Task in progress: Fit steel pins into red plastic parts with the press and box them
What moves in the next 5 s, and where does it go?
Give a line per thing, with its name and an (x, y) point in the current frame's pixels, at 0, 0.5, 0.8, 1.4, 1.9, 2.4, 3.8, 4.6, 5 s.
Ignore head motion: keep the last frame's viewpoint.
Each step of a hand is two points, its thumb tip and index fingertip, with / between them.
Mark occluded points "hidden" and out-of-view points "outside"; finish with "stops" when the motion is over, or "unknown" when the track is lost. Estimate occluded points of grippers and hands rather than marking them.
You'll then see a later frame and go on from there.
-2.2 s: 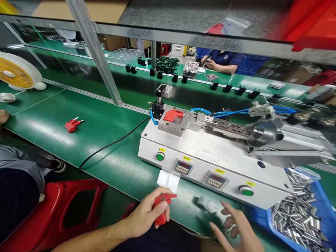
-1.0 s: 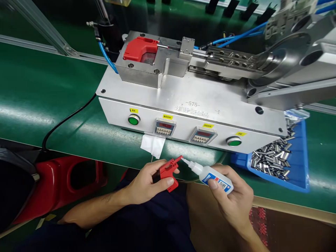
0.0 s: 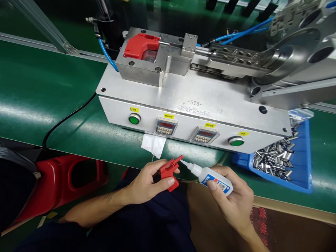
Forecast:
red plastic part: (170, 174) (169, 173) (170, 173) (158, 170) (140, 154) (136, 151) (144, 146) stops
white glue bottle: (213, 179) (214, 179) (212, 179) (200, 167) (201, 162) stops
steel pin: hidden hidden hidden hidden (269, 159) (291, 155) (174, 35) hidden hidden
left hand: (174, 178)/(178, 173) (174, 178)/(178, 173) (174, 178)/(178, 173) (162, 170)/(160, 162) (143, 157)/(141, 143) (140, 152)/(138, 142) (144, 147)/(148, 139) (145, 149)/(145, 142) (144, 149)/(145, 141)
right hand: (206, 173)/(206, 178) (206, 173)/(207, 177) (206, 173)/(206, 177) (198, 171)/(199, 164) (270, 164)/(260, 162) (292, 151)/(291, 153) (179, 24)/(171, 37) (159, 35)/(155, 45) (162, 36)/(160, 45)

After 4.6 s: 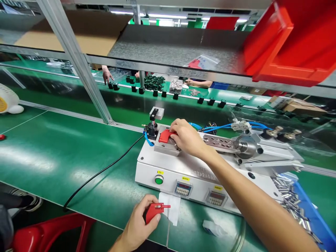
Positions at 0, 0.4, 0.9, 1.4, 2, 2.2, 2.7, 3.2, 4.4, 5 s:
red plastic part: (154, 211) (155, 211) (153, 210) (168, 142) (171, 138) (170, 135) (166, 140) stops
red plastic part: (166, 136) (166, 135) (179, 131) (195, 171) (196, 172) (196, 172) (196, 172) (196, 172) outside outside
left hand: (156, 214)/(156, 204) (156, 214)/(157, 204) (153, 211)/(155, 202) (168, 145)/(168, 139) (173, 139)/(170, 138) (169, 144)/(167, 143) (156, 169)/(160, 165) (158, 180)/(157, 177) outside (220, 251)/outside
right hand: (173, 133)/(171, 137) (175, 133)/(174, 137) (186, 128)/(184, 130) (208, 173)/(201, 169) (244, 208)/(239, 208) (247, 208)/(242, 207) (247, 208)/(241, 201) (247, 204)/(243, 200) outside outside

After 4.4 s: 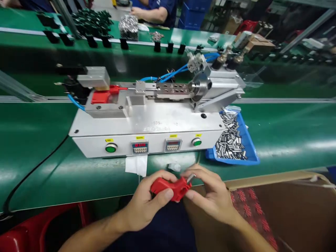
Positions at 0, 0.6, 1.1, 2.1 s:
red plastic part: (171, 188) (173, 181) (176, 186) (177, 187)
left hand: (170, 183)/(174, 182) (172, 178)/(178, 188) (163, 180)/(181, 183) (172, 185)/(169, 176)
right hand: (186, 182)/(185, 178) (183, 183)/(184, 186) (185, 178)/(184, 182) (182, 184)/(177, 173)

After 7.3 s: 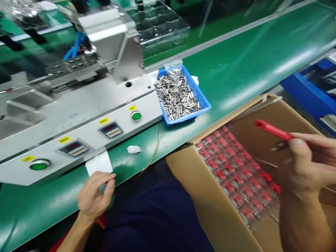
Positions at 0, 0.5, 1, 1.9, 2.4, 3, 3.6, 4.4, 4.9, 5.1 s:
red plastic part: (275, 131) (100, 175) (97, 170) (100, 170) (101, 170) (101, 170) (101, 171) (103, 176) (91, 180) (89, 178)
white glue bottle: (134, 149) (134, 149) (131, 141) (130, 147) (129, 147) (127, 149) (127, 137) (125, 141) stops
left hand: (111, 178)/(114, 178) (102, 175)/(107, 168) (97, 170)/(106, 165) (99, 170)/(108, 165) (99, 170)/(110, 164) (100, 170)/(110, 164) (99, 171)/(109, 166) (99, 175)/(111, 168) (83, 182)/(101, 171) unknown
right hand: (290, 133)/(286, 129) (122, 153)/(121, 133) (121, 145)/(124, 143) (116, 148)/(126, 150) (116, 147)/(127, 150) (117, 150)/(124, 152) (119, 140)/(124, 138) (168, 90)/(164, 94) (171, 86)/(169, 89) (167, 67)/(169, 70)

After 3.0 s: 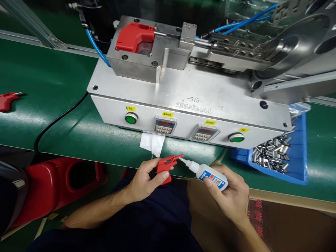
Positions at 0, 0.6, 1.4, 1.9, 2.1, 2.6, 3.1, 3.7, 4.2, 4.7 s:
red plastic part: (134, 36) (134, 36) (134, 36) (134, 36) (134, 36) (134, 36) (134, 36) (134, 36) (139, 29) outside
red plastic part: (166, 168) (164, 167) (158, 170) (146, 166) (145, 161) (142, 152) (141, 150) (141, 151) (141, 151) (135, 146)
white glue bottle: (209, 175) (217, 163) (206, 162) stops
steel pin: hidden hidden hidden hidden outside (301, 16) (168, 14) (167, 19) hidden hidden
left hand: (168, 170)/(174, 167) (165, 169)/(169, 166) (160, 170)/(161, 162) (148, 166)/(151, 158) unknown
right hand: (204, 171)/(207, 177) (217, 168)/(210, 160) (293, 147)/(275, 143) (285, 136)/(277, 136) outside/(330, 133) (308, 15)/(294, 20) (180, 13)/(177, 30) (180, 13)/(167, 26) (165, 9)/(153, 19) outside

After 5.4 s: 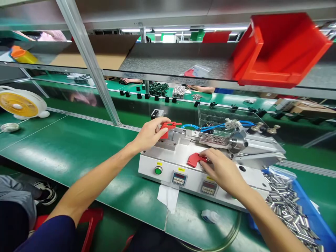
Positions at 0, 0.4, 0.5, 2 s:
red plastic part: (166, 130) (170, 134) stops
left hand: (165, 128)/(168, 123) (166, 130)/(169, 131) (166, 131)/(168, 133) (186, 172)/(191, 168)
right hand: (202, 158)/(200, 159) (205, 160)/(202, 162) (205, 160)/(203, 162) (237, 197)/(239, 198)

